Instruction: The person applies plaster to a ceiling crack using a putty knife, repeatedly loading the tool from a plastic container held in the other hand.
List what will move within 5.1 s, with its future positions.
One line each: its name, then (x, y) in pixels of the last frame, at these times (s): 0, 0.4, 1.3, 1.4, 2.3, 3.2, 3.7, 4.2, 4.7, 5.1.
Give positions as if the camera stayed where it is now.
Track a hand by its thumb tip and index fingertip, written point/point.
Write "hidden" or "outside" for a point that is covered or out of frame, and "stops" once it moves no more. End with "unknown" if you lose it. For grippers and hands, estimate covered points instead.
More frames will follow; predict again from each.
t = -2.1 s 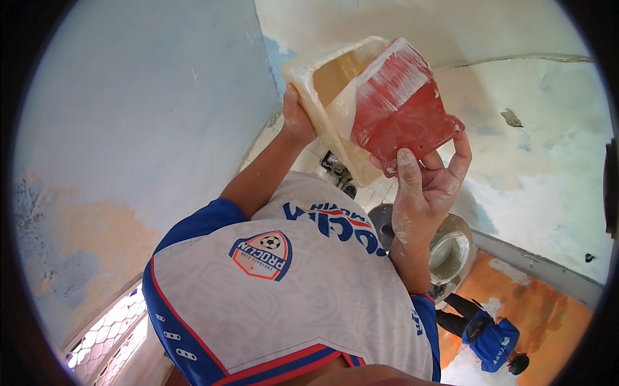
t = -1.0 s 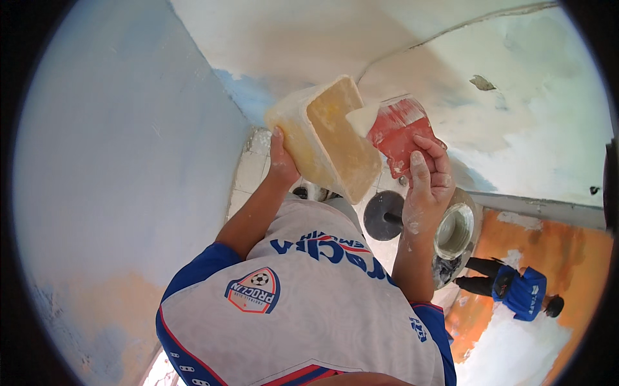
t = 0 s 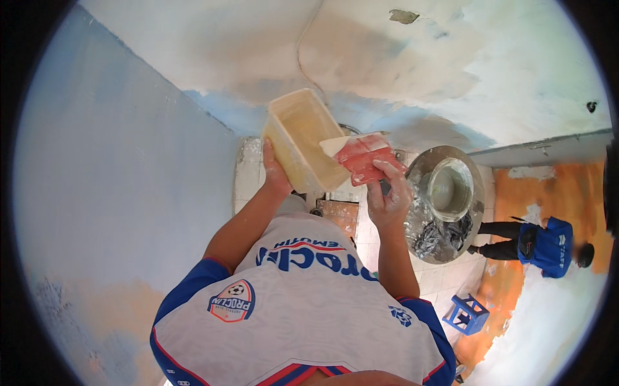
translucent yellowish plastic tub: (306, 141) (308, 146) (292, 104) (292, 99) (216, 104) (225, 105) (224, 111) (228, 113) (213, 109) (214, 115)
red plastic putty scraper: (366, 157) (374, 156) (343, 112) (341, 105) (362, 71) (364, 74) (358, 74) (359, 72) (358, 88) (353, 96)
left hand: (264, 138)/(293, 126) (271, 143)/(298, 131) (257, 92)/(283, 90) (257, 89)/(283, 89) (181, 103)/(203, 93) (191, 102)/(212, 94) (190, 108)/(211, 99) (192, 111)/(213, 104) (180, 111)/(200, 98) (183, 119)/(203, 106)
right hand: (368, 178)/(377, 163) (375, 174)/(384, 161) (347, 128)/(375, 122) (345, 121)/(352, 111) (372, 71)/(370, 72) (372, 71)/(371, 73) (367, 72)/(366, 74) (373, 70)/(369, 73) (367, 90)/(364, 89) (363, 99)/(358, 98)

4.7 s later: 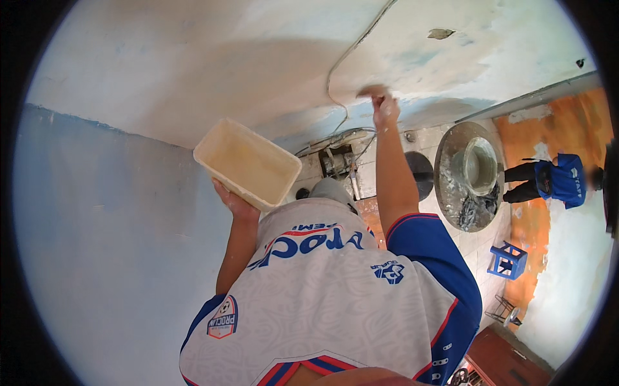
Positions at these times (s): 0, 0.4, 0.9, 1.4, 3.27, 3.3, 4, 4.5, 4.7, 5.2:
translucent yellowish plastic tub: (248, 164) (252, 170) (260, 175) (279, 176) (279, 170) (280, 170) (289, 164) (292, 168) (285, 173) (256, 179)
red plastic putty scraper: (376, 94) (377, 104) (378, 106) (378, 106) (387, 90) (384, 84) (420, 65) (415, 94) (422, 83) (392, 102)
left hand: (212, 179)/(226, 156) (219, 187)/(233, 164) (229, 194)/(239, 165) (249, 197)/(256, 169) (250, 194)/(256, 167) (251, 193)/(256, 167) (255, 186)/(262, 162) (258, 187)/(265, 164) (253, 191)/(260, 168) (223, 198)/(233, 171)
right hand: (386, 94)/(383, 93) (386, 105)/(382, 105) (387, 102)/(383, 103) (385, 101)/(381, 102) (395, 82)/(391, 85) (396, 78)/(392, 80) (435, 60)/(430, 60) (413, 97)/(410, 99) (412, 89)/(411, 94) (383, 106)/(385, 110)

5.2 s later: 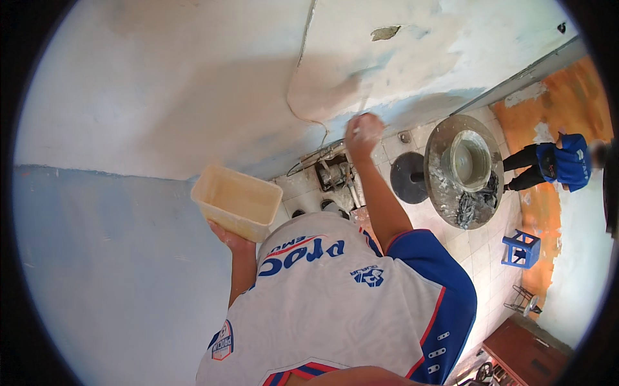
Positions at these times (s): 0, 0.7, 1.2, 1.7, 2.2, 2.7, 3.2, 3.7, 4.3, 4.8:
translucent yellowish plastic tub: (237, 202) (230, 200) (226, 209) (228, 210) (229, 202) (237, 194) (296, 152) (324, 130) (311, 136) (311, 145)
red plastic putty scraper: (363, 112) (394, 72) (405, 74) (397, 87) (339, 102) (316, 117) (386, 112) (348, 142) (351, 132) (371, 104)
left hand: (207, 221)/(217, 196) (198, 212)/(212, 193) (195, 221)/(208, 201) (197, 221)/(211, 203) (199, 215)/(214, 195) (205, 207)/(220, 185) (244, 156)/(269, 124) (272, 148)/(292, 113) (285, 151)/(277, 139) (275, 168)/(279, 141)
right hand: (354, 118)/(356, 121) (383, 88)/(382, 91) (394, 83)/(394, 90) (386, 96)/(386, 104) (335, 117)/(337, 123) (320, 129)/(321, 127) (414, 128)/(428, 108) (365, 140)/(359, 125) (365, 139)/(359, 130) (393, 99)/(388, 83)

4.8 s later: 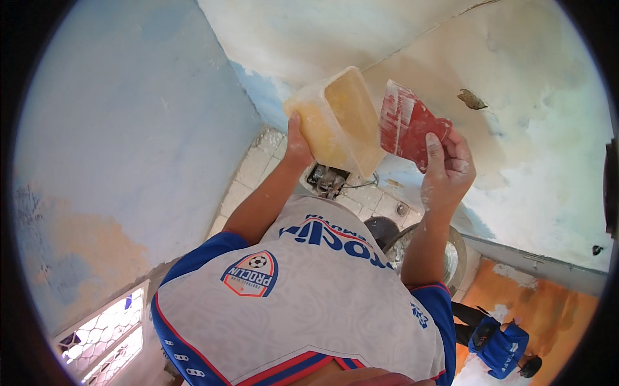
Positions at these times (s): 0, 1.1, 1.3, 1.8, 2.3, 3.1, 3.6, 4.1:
translucent yellowish plastic tub: (337, 122) (273, 155) (261, 160) (254, 149) (231, 157) (211, 153) (231, 148) (213, 146)
red plastic putty scraper: (410, 125) (311, 117) (281, 125) (258, 156) (251, 158) (200, 183) (191, 194) (216, 190)
left hand: (295, 109)/(318, 96) (241, 123)/(270, 124) (229, 129)/(259, 129) (219, 126)/(250, 129) (187, 130)/(224, 114) (161, 140)/(195, 109) (176, 130)/(210, 111) (169, 139)/(202, 114)
right hand: (430, 137)/(437, 125) (333, 134)/(357, 124) (300, 139)/(319, 129) (279, 169)/(297, 157) (268, 179)/(296, 165) (215, 197)/(213, 189) (210, 205)/(208, 194) (231, 205)/(248, 193)

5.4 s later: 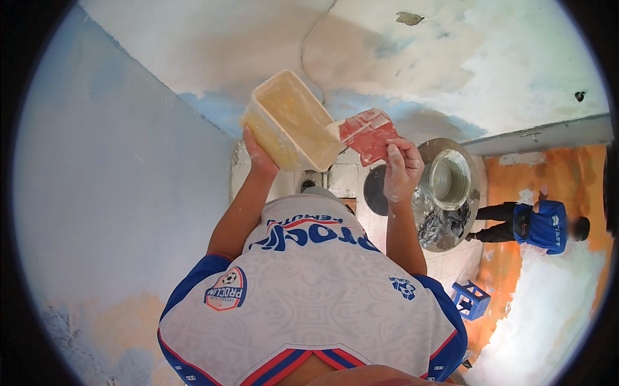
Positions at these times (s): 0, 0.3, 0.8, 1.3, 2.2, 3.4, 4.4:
translucent yellowish plastic tub: (291, 122) (278, 137) (277, 125) (283, 109) (291, 100) (290, 99) hidden
red plastic putty scraper: (368, 134) (363, 117) (375, 59) (375, 63) (367, 68) (380, 57) (381, 49)
left hand: (243, 125)/(266, 107) (228, 148)/(249, 125) (230, 132)/(247, 113) (235, 116)/(251, 99) (247, 108)/(262, 92) (248, 106)/(261, 94) unknown
right hand: (391, 147)/(390, 142) (383, 117)/(378, 116) (390, 58)/(385, 62) (387, 62)/(387, 63) (376, 65)/(378, 66) (391, 55)/(393, 55) (387, 47)/(389, 48)

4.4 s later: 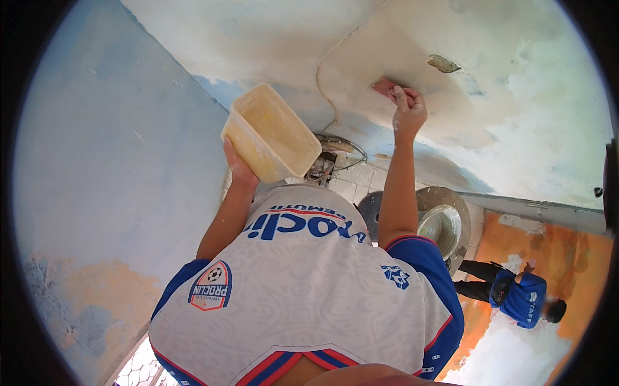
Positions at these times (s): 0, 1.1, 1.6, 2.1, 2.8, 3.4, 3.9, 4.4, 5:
translucent yellowish plastic tub: hidden (262, 134) (260, 134) (258, 134) (270, 132) hidden hidden hidden (244, 114)
red plastic putty scraper: (389, 90) (373, 102) (365, 100) (371, 92) (371, 104) (369, 103) (363, 105) (369, 96) (378, 86)
right hand: (396, 90)/(400, 90) (384, 101)/(388, 101) (370, 99)/(375, 99) (374, 95)/(379, 96) (377, 106)/(382, 107) (374, 101)/(377, 104) (373, 102)/(376, 107) (380, 93)/(382, 97) (392, 84)/(392, 89)

